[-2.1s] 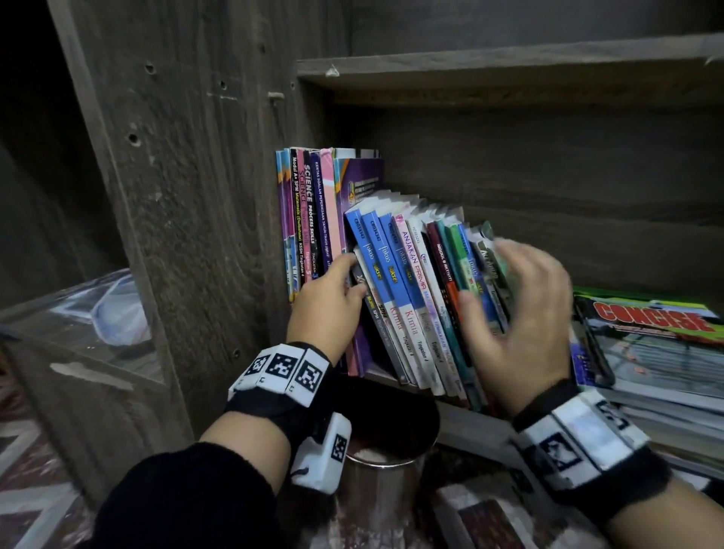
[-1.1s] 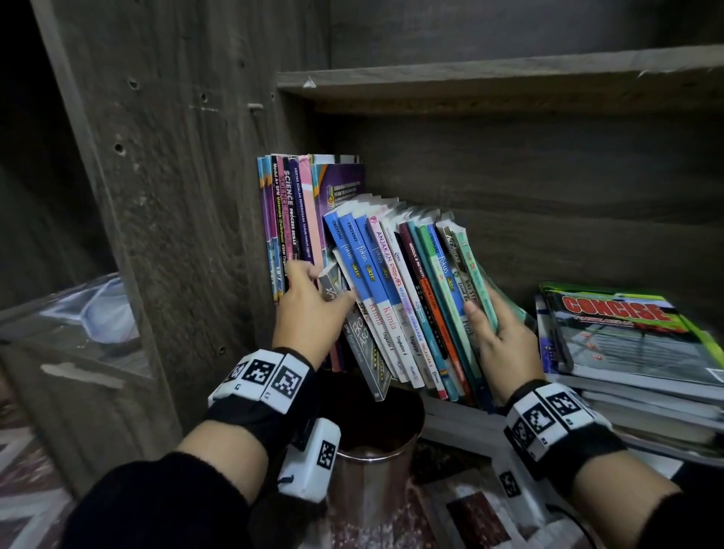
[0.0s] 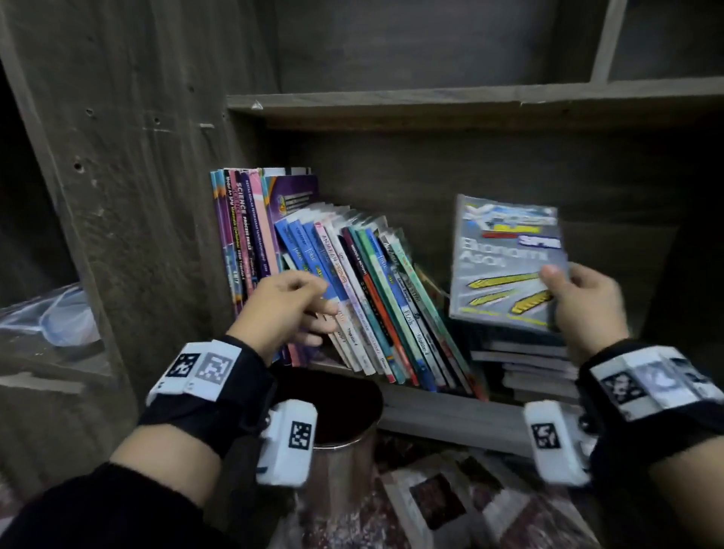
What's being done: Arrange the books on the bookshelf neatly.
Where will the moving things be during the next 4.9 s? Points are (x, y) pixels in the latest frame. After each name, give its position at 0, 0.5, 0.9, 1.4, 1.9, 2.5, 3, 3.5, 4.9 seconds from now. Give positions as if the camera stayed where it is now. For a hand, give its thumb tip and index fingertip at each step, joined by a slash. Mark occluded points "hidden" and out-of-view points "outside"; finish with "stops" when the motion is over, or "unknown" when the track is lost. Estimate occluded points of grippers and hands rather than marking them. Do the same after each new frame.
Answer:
grey Ekonomi Asas book: (508, 264) (600, 301) stops
white coverless booklet: (334, 337) (334, 337) (296, 285) (304, 297) (309, 313) (352, 309) (551, 270) (509, 292) (509, 292)
bunch of blue and white textbooks: (330, 283) (330, 283) (330, 283) (330, 283) (330, 283) (330, 283) (330, 283) (327, 290) (306, 266)
bunch of green, red and blue textbooks: (407, 308) (407, 308) (387, 294) (383, 290) (382, 286) (395, 296) (406, 305) (406, 305) (388, 300)
left hand: (322, 279)/(327, 288) (324, 308)/(308, 291) (334, 313)/(328, 294) (330, 313)/(328, 287) (315, 316)/(317, 292) (318, 317)/(330, 263) (323, 307)/(326, 295) (361, 328)/(333, 315) (348, 325)/(299, 292)
right hand: (537, 259)/(533, 275) (503, 269)/(513, 245) (385, 288)/(403, 245) (377, 301)/(406, 248) (372, 312)/(406, 247) (394, 297)/(386, 276) (603, 262)/(594, 291) (492, 234)/(495, 214) (376, 224)/(383, 206)

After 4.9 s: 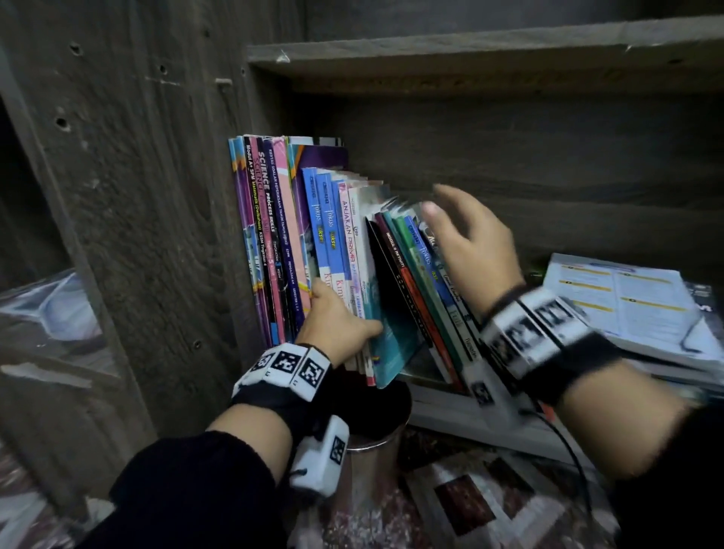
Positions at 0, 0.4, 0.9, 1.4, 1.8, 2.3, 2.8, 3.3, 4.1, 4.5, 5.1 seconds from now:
bunch of blue and white textbooks: (339, 255) (335, 254) (344, 238) (344, 238) (344, 238) (344, 238) (344, 238) (344, 238) (336, 259) (337, 267) (340, 269)
bunch of green, red and blue textbooks: (430, 294) (431, 289) (436, 286) (443, 278) (450, 291) (445, 209) (403, 283) (406, 288) stops
left hand: (381, 322)/(326, 282) (380, 325)/(356, 341) (459, 251)/(405, 247) (442, 243)/(396, 238) (446, 245)/(369, 233) (472, 211)/(412, 166) (402, 298)/(355, 301) (372, 275)/(362, 316) (388, 369)/(357, 374) (365, 356)/(343, 373) (322, 353)/(323, 364)
right hand: (425, 205)/(432, 184) (434, 325)/(471, 278) (437, 328)/(472, 281) (431, 337)/(463, 279) (439, 377)/(499, 332) (400, 352)/(423, 308) (446, 296)/(442, 289) (447, 276)/(438, 294) (446, 285)/(444, 294) (450, 293)/(441, 298) (457, 298)/(446, 299)

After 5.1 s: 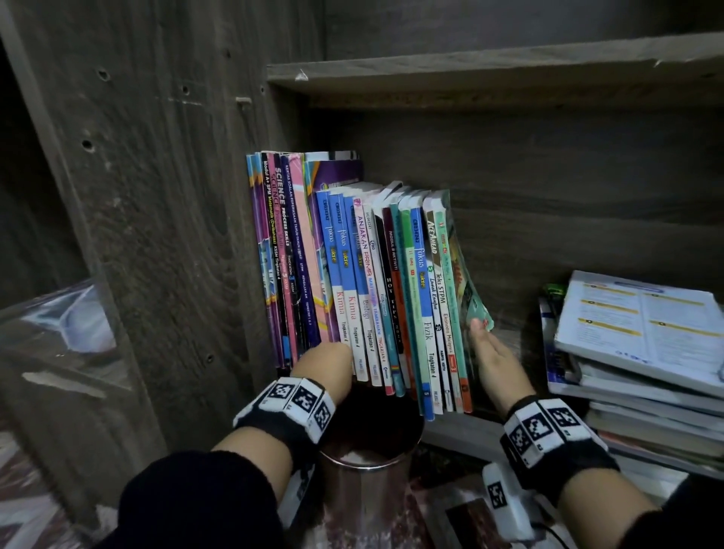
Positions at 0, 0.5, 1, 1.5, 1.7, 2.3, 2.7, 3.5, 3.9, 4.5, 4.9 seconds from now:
yellow cartoon book: (440, 337) (441, 332) (440, 313) (431, 311) (426, 286) (645, 312) (662, 320) stops
bunch of blue and white textbooks: (353, 283) (362, 271) stops
bunch of green, red and blue textbooks: (425, 303) (429, 261) (452, 278) (462, 297) (457, 298) (437, 304) (422, 296) (434, 296) (425, 297) stops
left hand: (334, 368)/(334, 379) (441, 271)/(446, 244) (457, 278)/(437, 264) (404, 208)/(396, 190) (375, 193)/(365, 178) (405, 298)/(406, 305) (433, 399)/(420, 420) (435, 385)/(418, 399) (435, 385)/(415, 401) (442, 382)/(416, 395) (394, 327)/(382, 357)
right hand: (472, 316)/(461, 316) (445, 340)/(450, 304) (464, 342)/(463, 312) (460, 354)/(462, 308) (490, 321)/(476, 310) outside (457, 355)/(453, 322) (456, 366)/(456, 329) (500, 301)/(465, 310) (454, 305)/(432, 311) (463, 316)/(443, 308)

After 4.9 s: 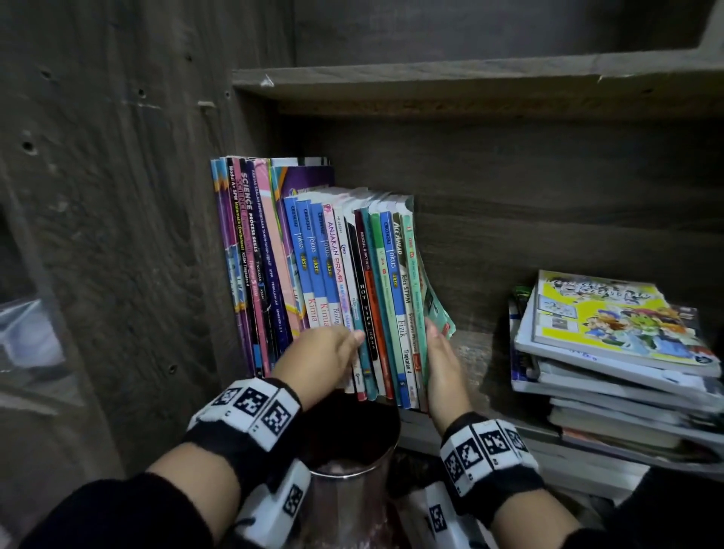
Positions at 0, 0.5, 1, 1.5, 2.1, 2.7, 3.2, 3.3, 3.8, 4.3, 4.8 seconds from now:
grey Ekonomi Asas book: outside outside outside outside outside outside outside outside outside outside (646, 338)
white coverless booklet: (600, 361) (600, 361) (600, 361) (600, 361) (641, 365) (652, 366) (538, 175) (467, 184) (469, 300) (427, 299) (429, 293)
yellow cartoon book: (617, 319) (617, 319) (617, 319) (617, 319) (591, 314) (556, 325) (458, 234) (447, 251) (464, 307) (428, 300) (436, 296)
bunch of green, red and blue textbooks: (389, 300) (382, 301) (389, 304) (425, 291) stops
left hand: (365, 332)/(354, 363) (331, 273)/(333, 305) (357, 285)/(356, 323) (454, 321)/(451, 361) (542, 320)/(535, 332) (540, 339)/(541, 338) (465, 295)/(454, 266) (458, 311)/(440, 293) (454, 378)/(455, 363) (440, 373)/(437, 381) (538, 324)/(533, 354)
right hand: (432, 319)/(415, 312) (397, 350)/(416, 309) (398, 344)/(408, 306) (517, 288)/(507, 273) (614, 327)/(661, 342) (605, 340)/(638, 321) (516, 301)/(509, 278) (490, 287)/(478, 270) (470, 317)/(454, 310) (437, 340)/(430, 322) (621, 341)/(670, 352)

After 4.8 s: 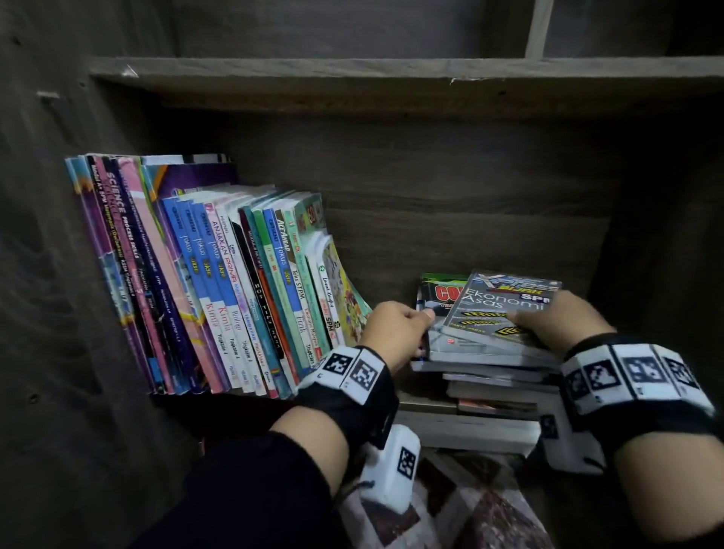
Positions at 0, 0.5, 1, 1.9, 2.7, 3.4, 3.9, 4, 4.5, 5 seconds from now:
grey Ekonomi Asas book: (503, 311) (474, 318) (375, 248) (372, 313) (354, 318) stops
green Concise book: (442, 294) (420, 290) (361, 151) (361, 306) (336, 308) stops
Cerita Hantu book and blue book pair: hidden (521, 306) (521, 306) (521, 306) (474, 321) (458, 282) (385, 310) (394, 310) (370, 329) (366, 314)
left hand: (431, 308)/(428, 336) (452, 309)/(437, 320) (384, 267)/(348, 255) (386, 390)/(359, 378) (435, 319)/(425, 340) (431, 313)/(423, 305) (412, 383)/(383, 358) (420, 383)/(388, 355) (385, 386)/(363, 402) (379, 389)/(366, 401)
right hand: (501, 315)/(540, 320) (479, 327)/(499, 332) (402, 284)/(399, 269) (373, 276)/(361, 288) (503, 310)/(513, 313) (493, 301)/(494, 295) (398, 270)/(376, 280) (405, 272)/(385, 285) (379, 297)/(368, 313) (357, 370)/(372, 319)

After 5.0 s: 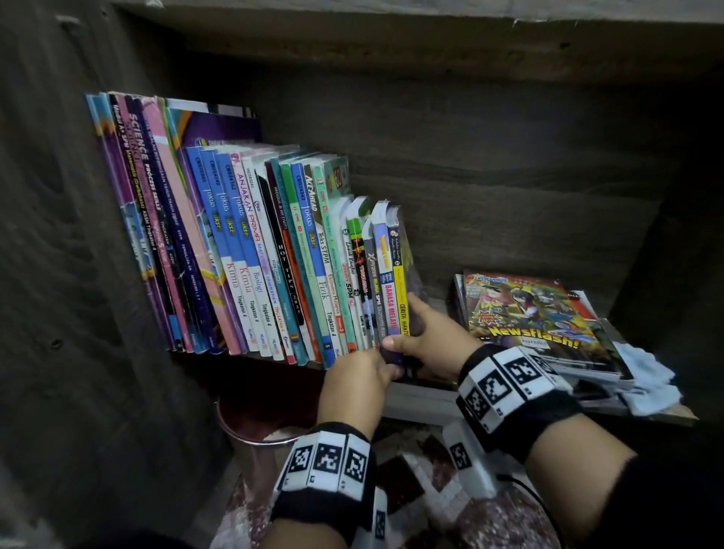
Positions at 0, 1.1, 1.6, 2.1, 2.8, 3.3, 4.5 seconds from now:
Cerita Hantu book and blue book pair: (394, 283) (416, 285) stops
bunch of Newsflash comic books: (529, 319) (533, 320) (509, 309) (518, 301) (494, 244) (453, 269) (423, 287)
left hand: (399, 362)/(384, 374) (497, 334)/(482, 334) (517, 343)/(482, 301) (506, 328)/(497, 286) (468, 310)/(440, 287) (451, 341)/(435, 310) (497, 329)/(475, 346)
right hand: (378, 342)/(395, 291) (570, 335)/(588, 338) (552, 318)/(547, 314) (549, 294)/(563, 292) (508, 249)/(537, 216) (450, 279)/(432, 289) (545, 334)/(568, 338)

